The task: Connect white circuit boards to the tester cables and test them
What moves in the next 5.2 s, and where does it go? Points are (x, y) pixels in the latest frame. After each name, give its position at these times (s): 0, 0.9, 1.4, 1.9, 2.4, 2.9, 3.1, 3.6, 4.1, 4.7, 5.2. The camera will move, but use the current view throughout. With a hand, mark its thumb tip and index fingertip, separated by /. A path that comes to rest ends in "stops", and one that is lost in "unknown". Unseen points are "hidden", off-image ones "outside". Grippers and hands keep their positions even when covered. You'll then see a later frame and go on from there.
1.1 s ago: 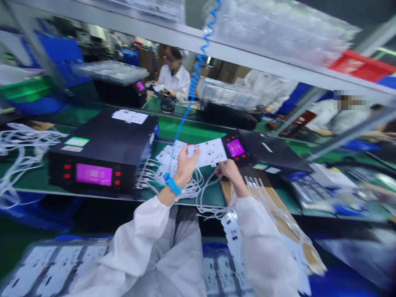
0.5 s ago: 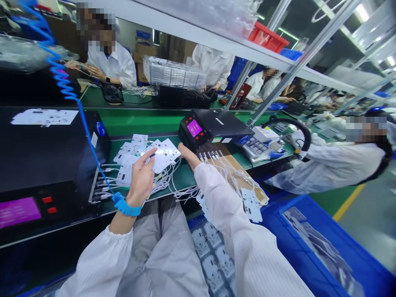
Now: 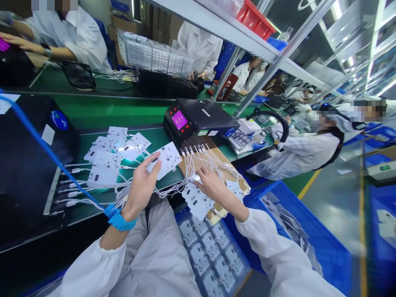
bunch of white circuit boards: (165, 160) (198, 149) (203, 162) (207, 162) (203, 158) (200, 157) (203, 162) (206, 175) (204, 177) (203, 173) (210, 168)
white circuit board: (192, 193) (209, 169) (207, 164) hidden hidden hidden hidden hidden hidden hidden hidden
white circuit board: (200, 205) (200, 205) (200, 205) (200, 205) (200, 205) (200, 205) (198, 208) (206, 185) (203, 186) hidden hidden
left hand: (163, 159)/(160, 152) (212, 158)/(205, 144) (208, 165)/(207, 166) (209, 163)/(210, 165) (203, 154)/(203, 155) (199, 154)/(198, 154) (202, 159)/(201, 157) (210, 170)/(206, 173) (205, 176)/(202, 172) (204, 170)/(198, 166) (210, 166)/(203, 163)
right hand: (193, 180)/(195, 178) (215, 156)/(213, 164) (212, 158)/(210, 164) (222, 164)/(218, 170) (209, 170)/(206, 173) (196, 193)/(199, 187) (199, 196)/(201, 195) (213, 174)/(215, 180) (213, 182)/(218, 190) (212, 188)/(210, 194) (238, 203)/(227, 187)

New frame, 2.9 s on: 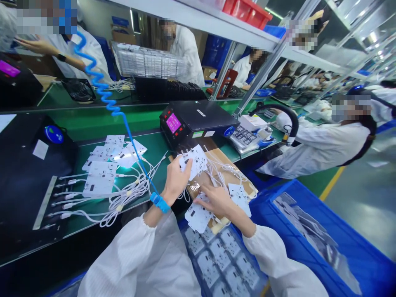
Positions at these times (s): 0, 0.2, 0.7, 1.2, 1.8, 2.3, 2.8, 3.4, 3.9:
bunch of white circuit boards: (193, 162) (198, 167) (201, 180) (200, 183) (199, 178) (206, 172) (214, 177) (214, 183) (217, 181)
white circuit board: (199, 214) (199, 215) (206, 190) (203, 191) hidden hidden hidden hidden hidden
white circuit board: (239, 199) (239, 199) (239, 199) (239, 199) (239, 199) (239, 199) (244, 189) (225, 193) hidden
left hand: (191, 159)/(192, 158) (195, 163)/(195, 161) (205, 175)/(202, 178) (200, 181)/(198, 177) (198, 175)/(193, 171) (205, 170)/(199, 167) (215, 176)/(210, 172) (220, 186)/(211, 176) (218, 183)/(208, 176)
right hand: (194, 199)/(198, 193) (198, 202)/(200, 201) (210, 178)/(213, 185) (211, 187)/(217, 196) (210, 194)/(209, 201) (238, 211)/(226, 192) (237, 181)/(239, 185) (220, 178)/(224, 184) (236, 195)/(237, 197)

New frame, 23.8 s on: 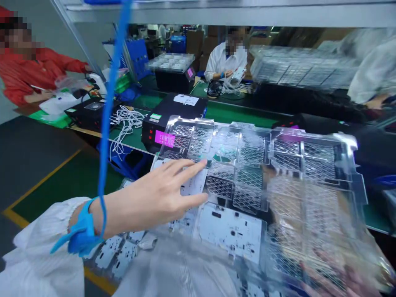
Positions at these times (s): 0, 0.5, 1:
clear plastic tray with boards: (254, 210) (255, 189) (257, 180)
left hand: (179, 202)/(200, 197) (182, 200)/(201, 198) (190, 197)/(205, 190)

